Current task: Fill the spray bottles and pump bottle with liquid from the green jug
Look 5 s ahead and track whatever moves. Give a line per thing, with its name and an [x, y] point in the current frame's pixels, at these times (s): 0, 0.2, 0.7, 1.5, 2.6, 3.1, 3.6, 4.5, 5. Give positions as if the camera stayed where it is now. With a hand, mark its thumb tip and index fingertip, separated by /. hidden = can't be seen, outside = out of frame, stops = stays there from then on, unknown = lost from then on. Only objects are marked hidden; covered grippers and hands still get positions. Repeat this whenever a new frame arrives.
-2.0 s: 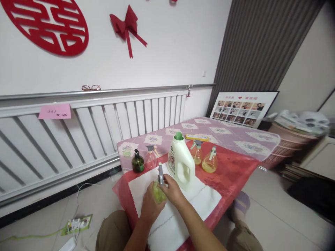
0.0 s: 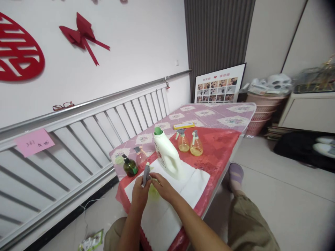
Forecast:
yellow spray bottle: [151, 188] [151, 188] [150, 182] [154, 179] [154, 180] [152, 184] [151, 181] [152, 185] [152, 185]
right hand: [153, 181]/[148, 174] [152, 180]/[147, 175] [149, 182]/[146, 176] [147, 180]/[149, 177] [149, 179]/[151, 175] [149, 188]/[151, 175] unknown

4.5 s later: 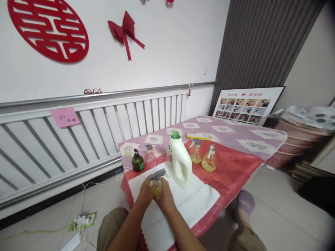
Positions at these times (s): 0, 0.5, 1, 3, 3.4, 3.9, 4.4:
yellow spray bottle: [157, 186] [157, 186] [153, 193] [223, 173] stops
left hand: [157, 184]/[157, 177] [151, 202]/[145, 191] unknown
right hand: [154, 190]/[159, 177] [153, 194]/[158, 177] [153, 206]/[158, 186] [226, 183]/[230, 179] [157, 185]/[155, 177] [146, 151]/[149, 147] [149, 151]/[151, 152]

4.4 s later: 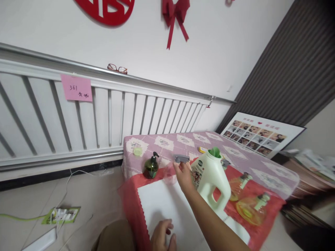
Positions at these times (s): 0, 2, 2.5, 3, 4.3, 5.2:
pink translucent bottle: [172, 173] [175, 236] [175, 233] [175, 232] [172, 228] [169, 227]
grey spray head with pink trigger: [182, 160] [197, 211] [196, 213] [200, 216] [325, 233] [225, 244]
right hand: [173, 161]/[173, 162] [190, 217]/[189, 213] [191, 217]/[186, 208] [193, 218]/[186, 209] [282, 224]/[272, 211] [222, 244]/[220, 234]

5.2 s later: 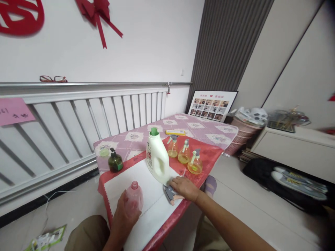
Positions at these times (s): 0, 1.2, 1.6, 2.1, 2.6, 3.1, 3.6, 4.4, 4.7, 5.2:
pink translucent bottle: [133, 199] [132, 195] [133, 195] stops
pale green jug: [157, 156] [154, 158] [155, 153] [165, 174] [166, 181] [163, 181] [161, 180] [160, 178] stops
right hand: [170, 194]/[171, 188] [159, 157]/[161, 154] [163, 147]/[165, 148] [165, 156]/[167, 156] [158, 165]/[167, 166] [154, 166]/[163, 165] stops

